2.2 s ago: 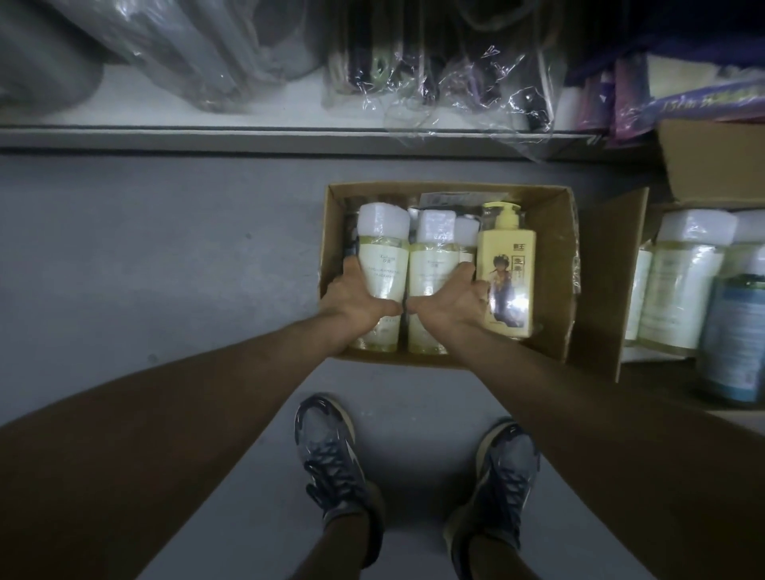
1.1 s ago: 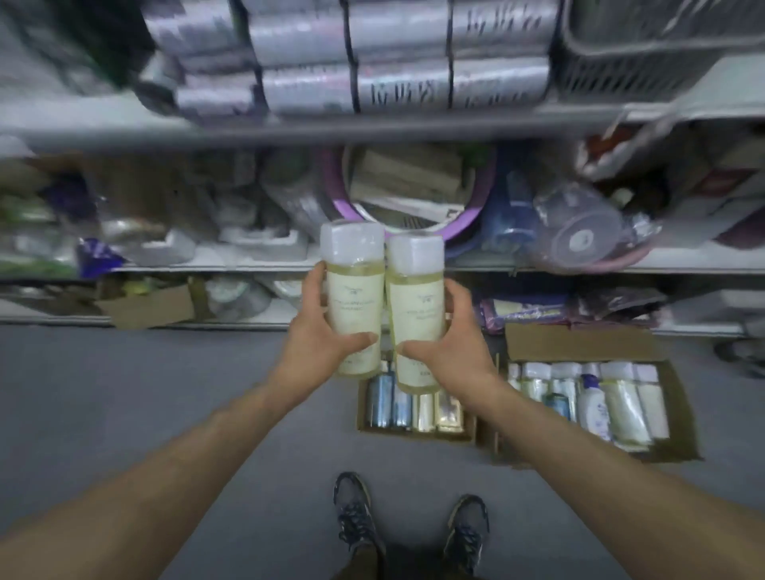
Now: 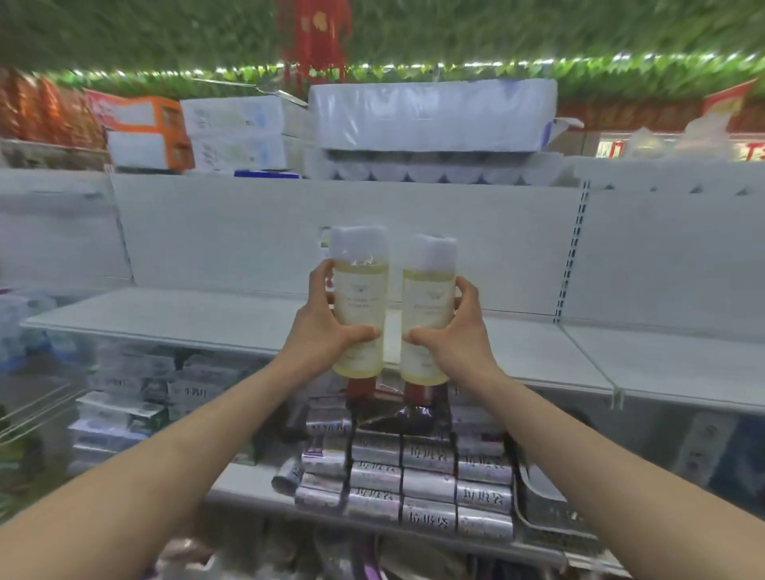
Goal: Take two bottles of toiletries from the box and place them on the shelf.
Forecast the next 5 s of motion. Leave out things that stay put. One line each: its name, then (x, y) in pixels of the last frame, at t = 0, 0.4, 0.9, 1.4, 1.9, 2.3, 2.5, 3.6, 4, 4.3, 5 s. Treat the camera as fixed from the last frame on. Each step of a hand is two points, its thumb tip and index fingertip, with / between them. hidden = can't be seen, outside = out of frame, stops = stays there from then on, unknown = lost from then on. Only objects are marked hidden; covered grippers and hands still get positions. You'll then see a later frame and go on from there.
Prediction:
pale yellow bottle with white cap: (360, 301) (324, 270) (322, 274) (320, 273) (318, 272) (331, 273) (365, 270) (425, 275) (425, 271) (425, 269) (432, 269)
pale yellow bottle with white cap: (427, 309) (398, 291) (393, 289) (392, 279) (396, 271) (396, 265) stops
left hand: (380, 330)/(343, 263) (342, 296)/(314, 242) (339, 294)/(312, 245) (337, 293)/(310, 246) (333, 294)/(307, 246) (349, 293)/(323, 245) (381, 291)/(355, 242) (388, 303)/(408, 273) (389, 309)/(415, 278) (391, 308)/(415, 277) (413, 330)/(403, 300)
right hand: (402, 333)/(449, 275) (373, 305)/(415, 270) (383, 325)/(405, 302) (381, 308)/(403, 290) (387, 298)/(404, 284) (389, 305)/(397, 277) (355, 315)/(378, 274) (419, 307)/(435, 288) (420, 302)/(431, 284) (420, 302)/(430, 283) (430, 341)/(436, 316)

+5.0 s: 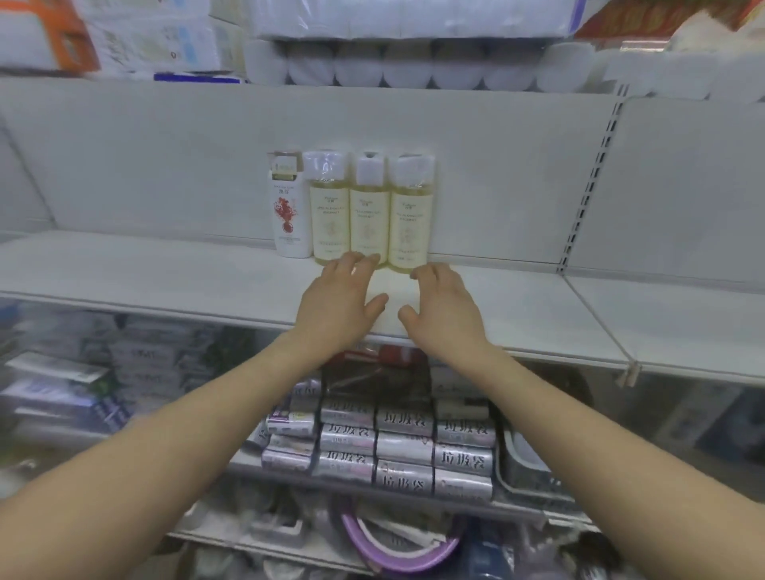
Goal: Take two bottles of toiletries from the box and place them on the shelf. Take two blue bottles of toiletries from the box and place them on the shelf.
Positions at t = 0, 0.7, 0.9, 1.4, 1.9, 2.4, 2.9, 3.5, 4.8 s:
left hand: (384, 294)/(374, 253) (367, 578)/(358, 524) outside outside outside outside outside outside outside
right hand: (406, 307)/(416, 274) outside/(410, 546) outside outside outside outside outside outside outside

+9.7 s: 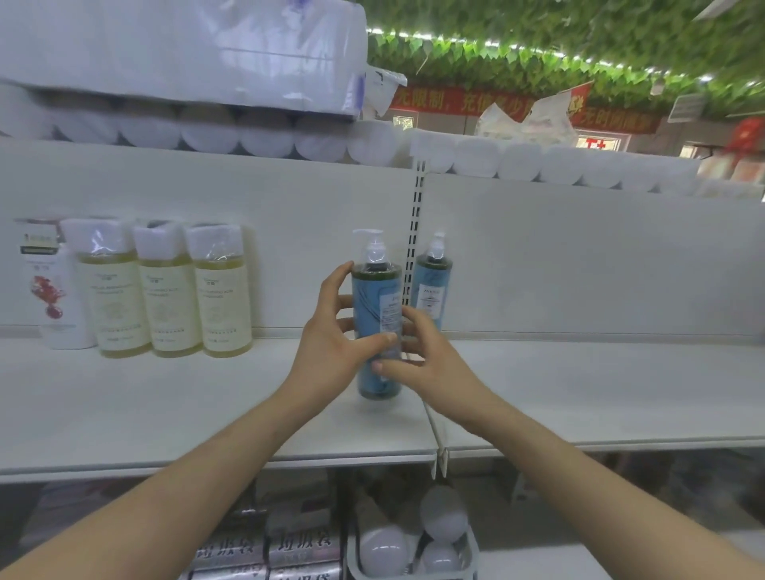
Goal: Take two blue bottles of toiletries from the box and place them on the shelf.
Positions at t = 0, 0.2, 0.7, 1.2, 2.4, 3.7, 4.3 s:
blue pump bottle: (378, 321) (412, 324) (467, 313) (465, 305) (462, 299) (460, 304) (460, 304)
left hand: (394, 335)/(354, 262) (426, 337)/(390, 265) (432, 312)/(414, 286) (437, 316)/(417, 289) (426, 338)/(397, 304) outside/(309, 480) (427, 365)/(412, 308)
right hand: (375, 359)/(386, 309) (396, 358)/(415, 318) (448, 339)/(473, 314) (448, 335)/(472, 309) (455, 343)/(471, 321) outside/(376, 503) (447, 366)/(462, 325)

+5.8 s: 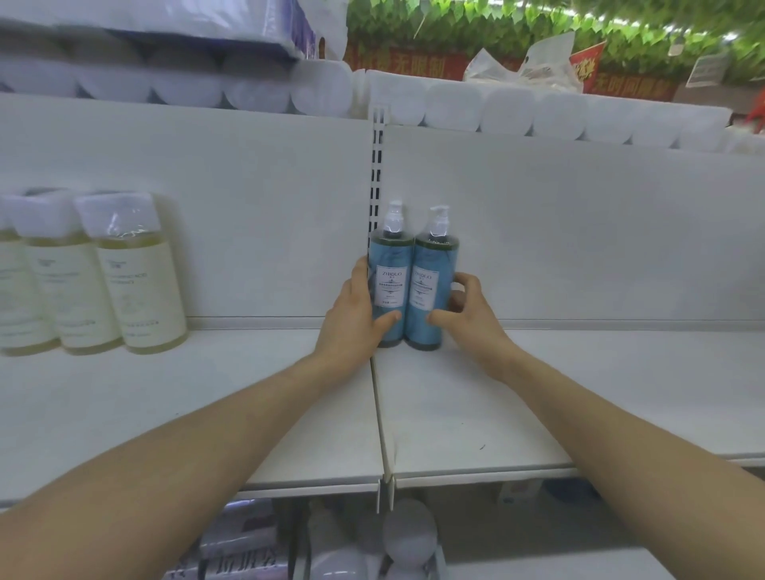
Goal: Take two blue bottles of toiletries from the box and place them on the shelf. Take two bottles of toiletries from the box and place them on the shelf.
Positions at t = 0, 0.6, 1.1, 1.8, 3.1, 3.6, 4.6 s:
left hand: (398, 311)/(369, 256) (399, 314)/(372, 265) (357, 351)/(329, 287) outside outside outside outside
right hand: (426, 315)/(446, 278) (426, 321)/(442, 284) (411, 341)/(436, 295) outside outside outside outside

